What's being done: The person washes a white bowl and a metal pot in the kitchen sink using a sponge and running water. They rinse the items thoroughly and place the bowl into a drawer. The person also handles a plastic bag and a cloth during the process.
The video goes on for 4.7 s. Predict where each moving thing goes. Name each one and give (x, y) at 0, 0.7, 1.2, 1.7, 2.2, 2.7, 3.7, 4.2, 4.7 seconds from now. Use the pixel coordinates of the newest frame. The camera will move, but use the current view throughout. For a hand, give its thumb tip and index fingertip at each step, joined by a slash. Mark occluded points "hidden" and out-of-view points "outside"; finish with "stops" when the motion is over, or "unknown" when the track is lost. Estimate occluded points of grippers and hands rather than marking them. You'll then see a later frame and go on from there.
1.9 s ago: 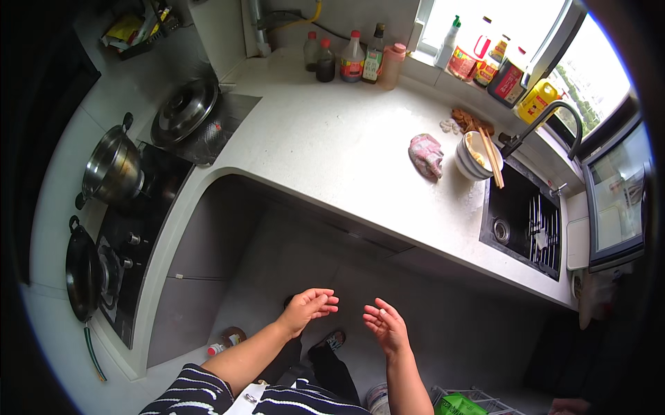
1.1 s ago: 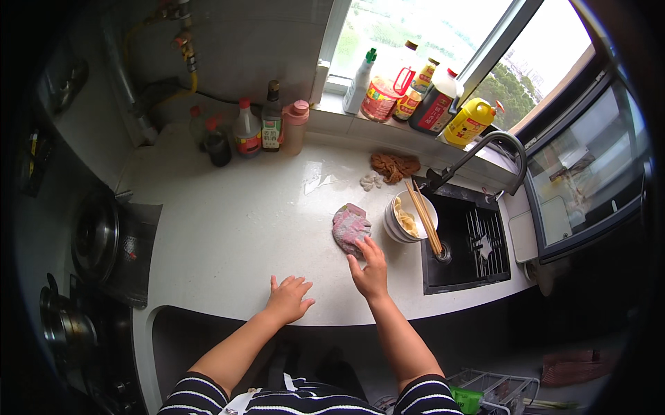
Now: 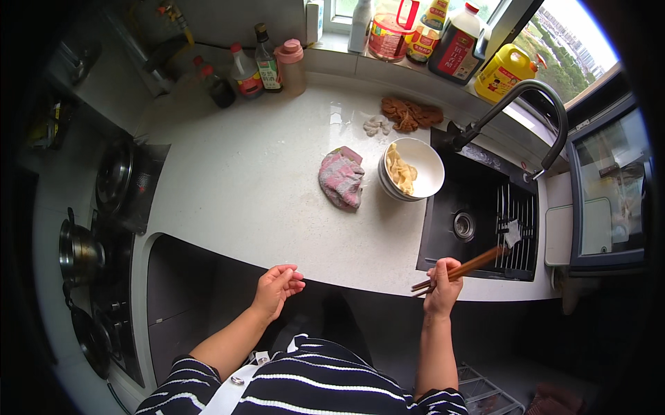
bunch of wooden chopsticks: (460, 271) (293, 285) (283, 324) (281, 360) (279, 268) hidden hidden hidden hidden
dark dish rack drawer: (296, 301) (247, 266) (240, 285) (236, 296) (244, 297) stops
pale yellow cloth: (400, 170) (400, 170) (400, 170) (400, 170) (400, 170) (400, 170) (405, 168) (391, 219) (382, 230)
white bowl: (414, 168) (414, 168) (414, 168) (414, 168) (414, 168) (414, 168) (420, 163) (408, 210) (396, 223)
white bowl: (387, 181) (387, 181) (387, 181) (387, 181) (387, 181) (387, 181) (402, 171) (385, 216) (380, 220)
white bowl: (381, 185) (381, 185) (381, 185) (381, 185) (381, 185) (381, 185) (394, 176) (378, 220) (368, 231)
left hand: (287, 269)/(294, 270) (210, 244)/(236, 238) (201, 285)/(227, 298) (206, 305)/(224, 326) (229, 306)/(234, 303) (236, 295)/(241, 298) (253, 286)/(256, 288) (264, 298)/(266, 292) (276, 314)/(279, 303)
right hand: (443, 261)/(441, 262) (296, 271)/(294, 268) (283, 313)/(280, 315) (283, 348)/(278, 347) (284, 275)/(289, 271) (311, 263)/(315, 254) (423, 184)/(420, 184) (413, 235)/(409, 230) (401, 239)/(410, 241)

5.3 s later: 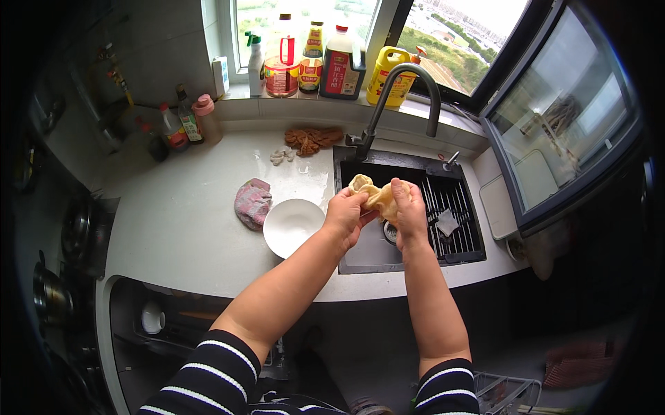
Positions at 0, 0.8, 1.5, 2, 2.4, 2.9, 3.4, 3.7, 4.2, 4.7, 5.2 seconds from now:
pale yellow cloth: (377, 197) (397, 213) (386, 205) (386, 213) (405, 226) (490, 255) (570, 240) (593, 193) (586, 187) (550, 196) (543, 200)
left hand: (368, 190)/(370, 188) (375, 214)/(373, 200) (374, 214)/(367, 197) (385, 232)/(371, 197) (386, 231)/(388, 219) (449, 229)/(454, 227) (546, 240)/(545, 237) (551, 224)/(538, 209) (563, 209)/(556, 190) (556, 211)/(545, 192) (547, 252)/(550, 229)
right hand: (396, 180)/(392, 186) (414, 194)/(405, 211) (403, 185)/(385, 192) (398, 184)/(384, 188) (436, 191)/(420, 203) (511, 248)/(507, 244) (571, 230)/(569, 226) (595, 176)/(592, 171) (587, 166)/(585, 161) (549, 202)/(545, 199) (549, 226)/(552, 224)

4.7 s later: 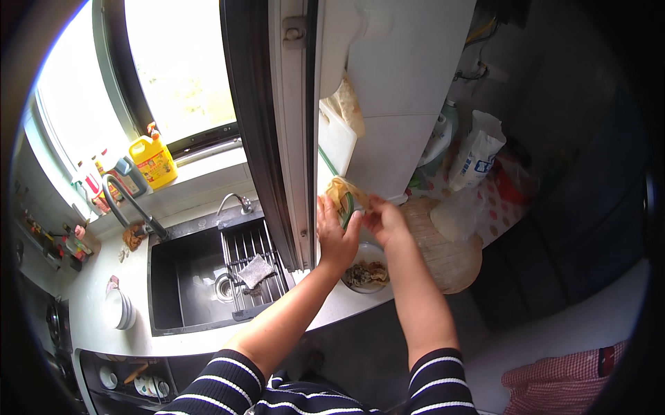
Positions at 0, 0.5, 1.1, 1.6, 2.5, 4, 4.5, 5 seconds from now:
pale yellow cloth: (347, 194) (338, 205) hidden hidden hidden hidden hidden hidden
white bowl: (116, 308) (116, 308) (116, 308) (116, 307) (109, 307) (116, 379) stops
left hand: (359, 215)/(325, 195) (343, 296)/(330, 257) (121, 326)/(119, 334) (109, 314)/(107, 306) (95, 317)/(102, 309) (116, 377)/(120, 378) (117, 380)/(117, 379) (107, 345)/(107, 340)
right hand: (373, 198)/(368, 195) (366, 241)/(380, 233) (149, 325)/(156, 318) (132, 315)/(138, 312) (129, 299)/(124, 285) (117, 379)/(121, 383) (110, 380)/(114, 381) (112, 321)/(115, 317)

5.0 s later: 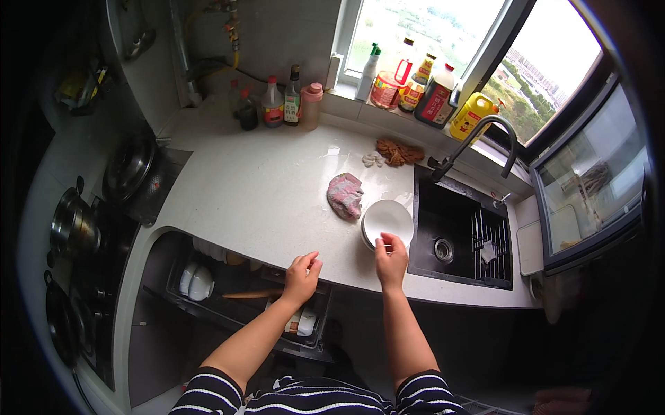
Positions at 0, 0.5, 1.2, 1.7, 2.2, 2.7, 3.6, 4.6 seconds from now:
white bowl: (389, 224) (382, 227) (471, 216) (478, 223) (407, 215) (247, 297) (217, 290) (213, 289)
wooden rolling pin: (253, 295) (253, 295) (253, 295) (253, 295) (253, 295) (253, 295) (269, 297) (269, 286)
left hand: (319, 263)/(317, 253) (359, 226)/(355, 223) (451, 211)/(454, 204) (460, 215)/(468, 208) (373, 218)/(370, 203) (246, 305)/(237, 290) (214, 290)/(214, 290) (235, 294)/(227, 284)
right hand: (379, 240)/(383, 236) (398, 239)/(403, 236) (481, 216)/(482, 213) (484, 225)/(489, 219) (438, 217)/(433, 205) (269, 292)/(270, 294) (263, 300)/(264, 296) (284, 300)/(287, 296)

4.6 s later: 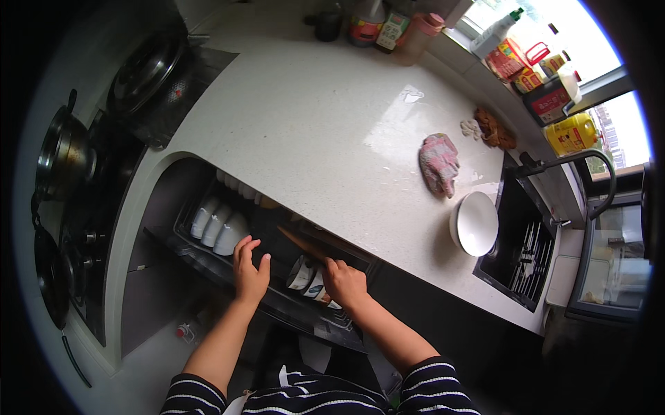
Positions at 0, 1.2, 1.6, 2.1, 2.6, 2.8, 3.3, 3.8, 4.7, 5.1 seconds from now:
white bowl: (475, 224) (529, 249) (530, 250) (527, 254) (524, 236) (525, 236) (517, 245) (520, 242) (526, 247) (522, 249)
left hand: (266, 257)/(258, 243) (511, 283)/(509, 253) (514, 276)/(510, 248) (504, 250)/(503, 225) (513, 172)/(517, 159) (520, 178)/(523, 162) (510, 221)/(500, 221) (515, 223)/(516, 205) (524, 225)/(508, 235) (523, 235)/(519, 238)
right hand: (327, 270)/(331, 265) (535, 264)/(530, 256) (538, 266)/(531, 257) (542, 266)/(529, 256) (538, 239)/(525, 235) (535, 238)/(523, 235) (527, 249)/(518, 246) (529, 245)/(517, 241) (542, 245)/(527, 243) (530, 246)/(518, 246)

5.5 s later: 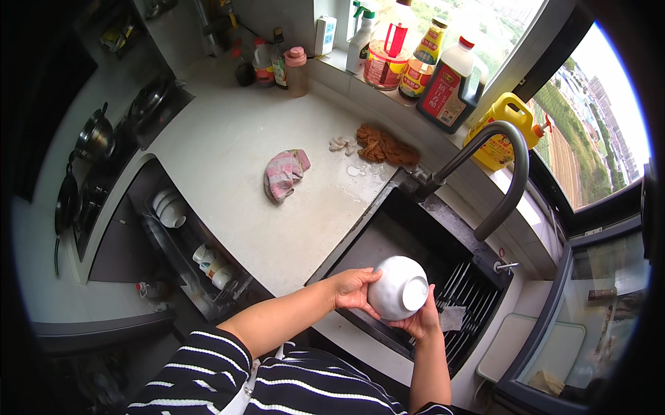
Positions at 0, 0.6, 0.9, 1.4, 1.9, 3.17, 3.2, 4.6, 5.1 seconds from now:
dark dish rack drawer: (187, 244) (187, 244) (187, 244) (187, 244) (187, 244) (188, 221) (186, 219) hidden hidden
white bowl: (398, 287) (337, 253) (190, 231) (180, 226) (187, 225) hidden hidden hidden hidden
steel pot with black handles: (95, 137) (95, 137) (95, 137) (95, 137) (95, 137) (95, 137) (95, 137) (90, 136) (121, 128)
left hand: (381, 268)/(389, 274) (297, 245)/(318, 245) (156, 231)/(166, 229) (175, 222)/(180, 225) (187, 223)/(186, 224) (172, 177)/(193, 185) (172, 176)/(194, 183) (78, 156)/(76, 154) (96, 154)/(99, 138)
right hand: (434, 283)/(400, 281) (386, 243)/(364, 243) (237, 209)/(217, 212) (196, 227)/(202, 236) (185, 253)/(190, 258) (196, 238)/(206, 230) (196, 236)/(206, 229) (107, 109)/(110, 105) (155, 123)/(160, 121)

